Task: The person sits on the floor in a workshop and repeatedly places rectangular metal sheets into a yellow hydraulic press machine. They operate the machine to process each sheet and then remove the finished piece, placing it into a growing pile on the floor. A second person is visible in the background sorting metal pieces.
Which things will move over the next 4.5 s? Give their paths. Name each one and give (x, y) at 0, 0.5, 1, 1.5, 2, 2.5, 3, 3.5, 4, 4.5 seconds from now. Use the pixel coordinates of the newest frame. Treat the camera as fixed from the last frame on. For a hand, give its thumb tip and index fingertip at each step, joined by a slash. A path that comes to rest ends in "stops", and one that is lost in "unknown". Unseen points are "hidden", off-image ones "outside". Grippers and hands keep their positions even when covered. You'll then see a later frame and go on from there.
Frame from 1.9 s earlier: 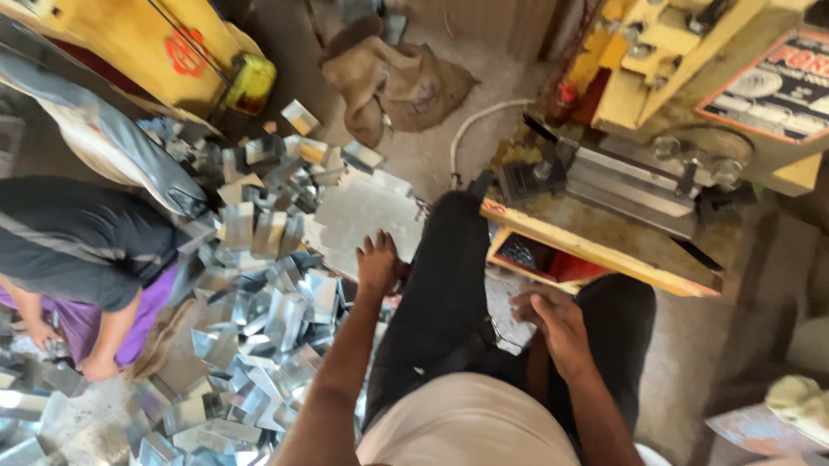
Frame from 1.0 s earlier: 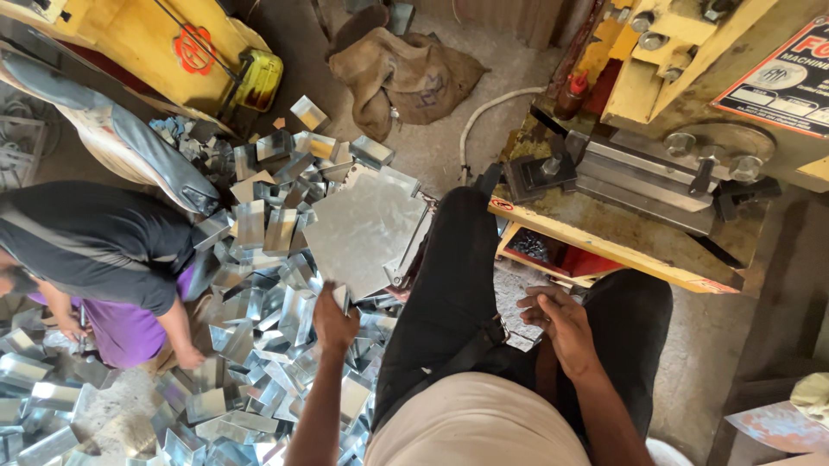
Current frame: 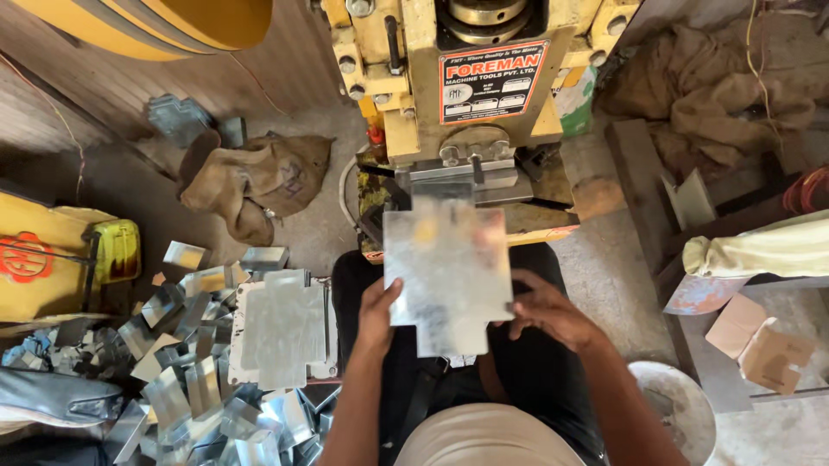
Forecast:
notched silver metal sheet: (447, 272) (475, 226) (475, 226) (475, 215) (475, 234) (474, 222) (473, 220) (488, 213) (472, 214) (476, 200)
left hand: (400, 283)/(410, 276) (427, 255)/(433, 256) (416, 246)/(428, 250) (410, 234)/(451, 258) (459, 271)/(450, 245) (430, 269)/(435, 273) (404, 248)/(425, 260) (422, 245)/(440, 250) (442, 244)/(437, 227) (466, 270)/(468, 265)
right hand: (516, 305)/(500, 278) (538, 252)/(538, 228) (543, 233)/(530, 222) (532, 203)/(516, 198) (531, 311)/(517, 313) (532, 251)/(536, 226) (552, 224)/(530, 226) (539, 210)/(526, 200) (494, 248)/(489, 247) (509, 240)/(498, 238)

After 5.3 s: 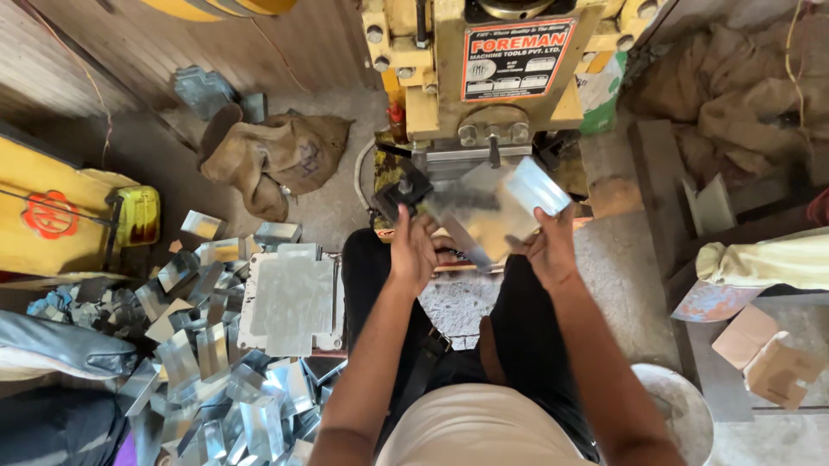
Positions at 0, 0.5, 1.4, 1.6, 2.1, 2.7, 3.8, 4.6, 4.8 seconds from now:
notched silver metal sheet: (496, 214) (483, 172) (512, 205) (492, 225) (251, 391) stops
notched silver metal sheet: (293, 299) (293, 299) (293, 299) (293, 299) (293, 299) (290, 300) (265, 300) (310, 270) (406, 241)
left hand: (401, 202)/(449, 203) (443, 206)/(428, 178) (462, 254)/(438, 225) (442, 285)/(431, 271) (311, 271)/(288, 267) (354, 292)/(302, 288) (281, 331)/(281, 332) (267, 295)/(271, 316) (348, 250)/(347, 269)
right hand: (537, 209)/(555, 190) (512, 198)/(536, 170) (554, 196)/(545, 188) (523, 222)/(533, 202) (411, 297)/(400, 284) (466, 274)/(455, 273) (468, 272)/(457, 271) (466, 284)/(456, 276) (467, 325)/(453, 283)

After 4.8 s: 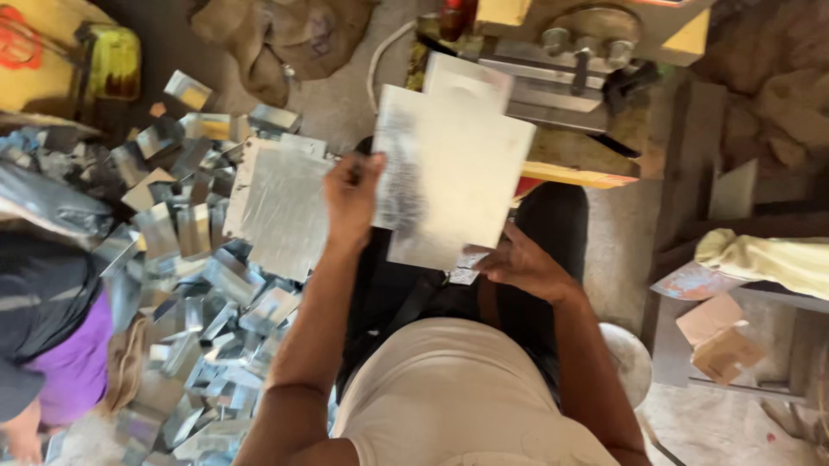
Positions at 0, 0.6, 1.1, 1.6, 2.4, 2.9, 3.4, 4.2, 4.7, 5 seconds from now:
notched silver metal sheet: (451, 166) (540, 149) (540, 146) (549, 140) (529, 142) (537, 139) (538, 134) (537, 125) (548, 106) (544, 131)
left hand: (378, 161)/(373, 183) (470, 178)/(473, 179) (457, 153)/(462, 166) (453, 152)/(490, 155) (461, 172)/(464, 182) (458, 163)/(469, 173) (449, 143)/(490, 169) (483, 171)/(481, 152) (532, 146)/(527, 156) (524, 157)/(512, 182)
right hand: (492, 271)/(484, 223) (574, 198)/(594, 172) (630, 179)/(592, 160) (612, 154)/(605, 133) (569, 197)/(582, 170) (595, 178)/(589, 160) (610, 140)/(590, 125) (539, 174)/(529, 178) (565, 177)/(540, 175) (611, 178)/(561, 164)

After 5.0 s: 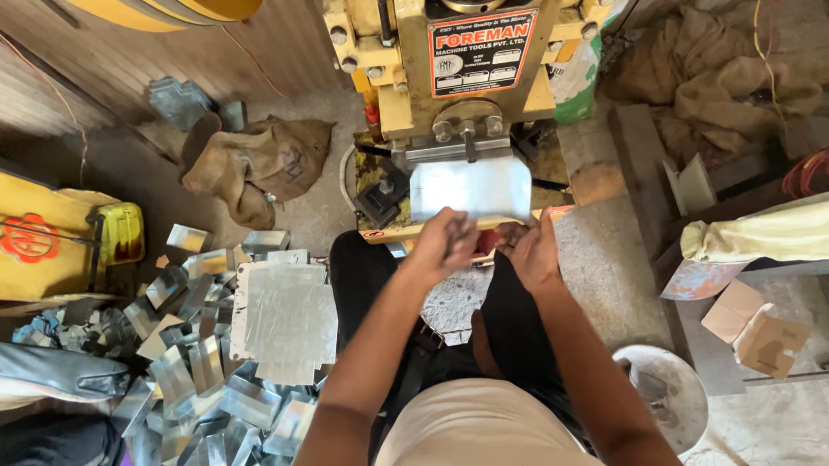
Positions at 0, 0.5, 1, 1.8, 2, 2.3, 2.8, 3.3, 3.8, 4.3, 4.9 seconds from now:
notched silver metal sheet: (470, 189) (469, 184) (467, 170) (473, 178) (484, 194) (459, 223) hidden hidden hidden hidden hidden
notched silver metal sheet: (289, 322) (289, 322) (289, 322) (289, 322) (289, 322) (289, 322) (291, 319) (272, 307) (450, 234) (469, 201) (467, 201)
left hand: (463, 214)/(459, 238) (427, 228)/(418, 206) (425, 206)/(412, 187) (437, 214)/(411, 181) (451, 251)/(426, 217) (386, 291)/(385, 282) (346, 342)/(323, 329) (232, 342)/(228, 338) (395, 253)/(399, 240) (425, 237)/(426, 234) (394, 226)/(417, 229)
right hand: (547, 209)/(504, 209) (501, 215)/(521, 179) (497, 200)/(526, 166) (506, 200)/(519, 169) (528, 196)/(538, 181) (506, 218)/(507, 202) (378, 333)/(367, 333) (461, 272)/(449, 272) (502, 278)/(491, 247) (527, 223)/(529, 204) (554, 206)/(527, 203)

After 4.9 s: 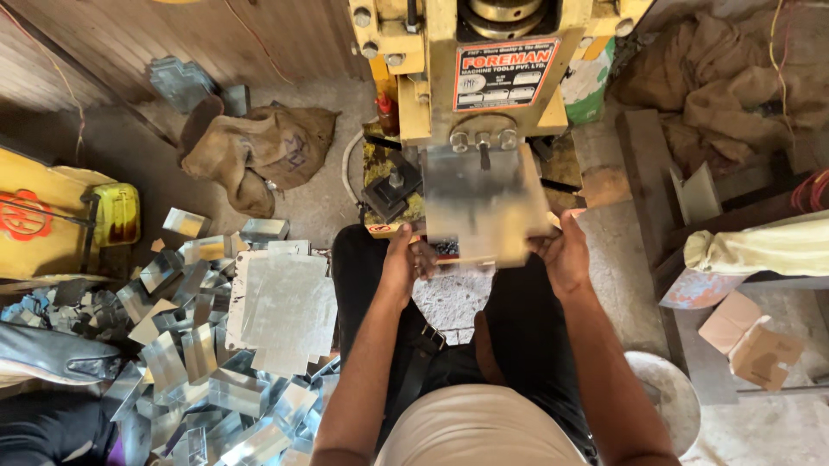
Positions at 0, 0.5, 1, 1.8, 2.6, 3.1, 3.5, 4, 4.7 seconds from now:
notched silver metal sheet: (482, 205) (514, 192) (484, 206) (482, 198) (494, 189) (482, 186) (482, 189) (498, 164) (486, 240)
left hand: (405, 226)/(427, 229) (425, 235)/(455, 222) (452, 242)/(444, 219) (413, 228)/(435, 237) (461, 232)/(460, 218) (450, 232)/(444, 217) (482, 277)/(486, 269) (489, 181)/(487, 208) (401, 220)/(450, 227)
right hand: (569, 213)/(541, 208) (557, 216)/(550, 191) (558, 237)/(563, 218) (558, 211)/(540, 213) (515, 223)/(518, 201) (496, 226)/(493, 226) (494, 223)/(492, 223) (559, 211)/(525, 218) (543, 208)/(520, 198)

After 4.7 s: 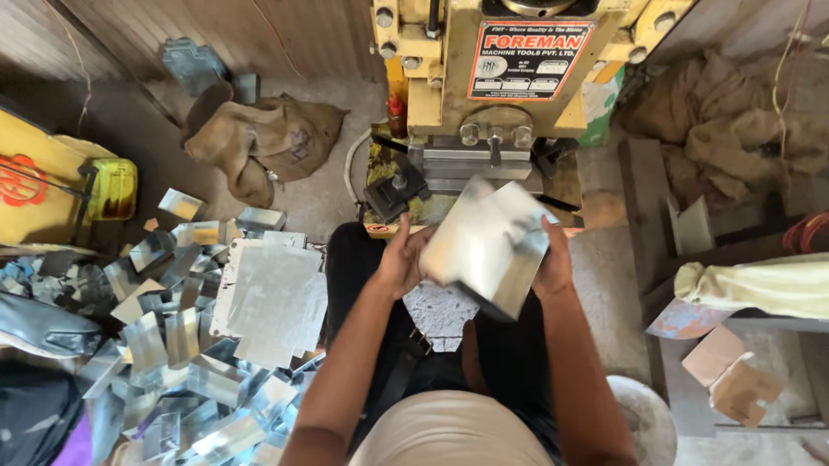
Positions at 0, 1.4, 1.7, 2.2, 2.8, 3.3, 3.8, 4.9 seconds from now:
notched silver metal sheet: (486, 246) (498, 179) (512, 216) (311, 328) hidden hidden hidden hidden
notched silver metal sheet: (275, 300) (275, 300) (275, 300) (275, 300) (277, 296) (400, 258) (483, 202) (490, 169)
left hand: (403, 219)/(451, 231) (468, 219)/(429, 172) (459, 285)/(439, 249) (336, 319)/(320, 304) (234, 310)/(232, 302) (340, 266)/(342, 260) (435, 233)/(435, 236) (397, 210)/(433, 211)
right hand: (544, 220)/(522, 208) (541, 202)/(545, 182) (565, 214)/(558, 201) (378, 322)/(362, 287) (476, 270)/(462, 266) (502, 295)/(485, 263) (536, 229)/(537, 208) (574, 187)/(541, 184)

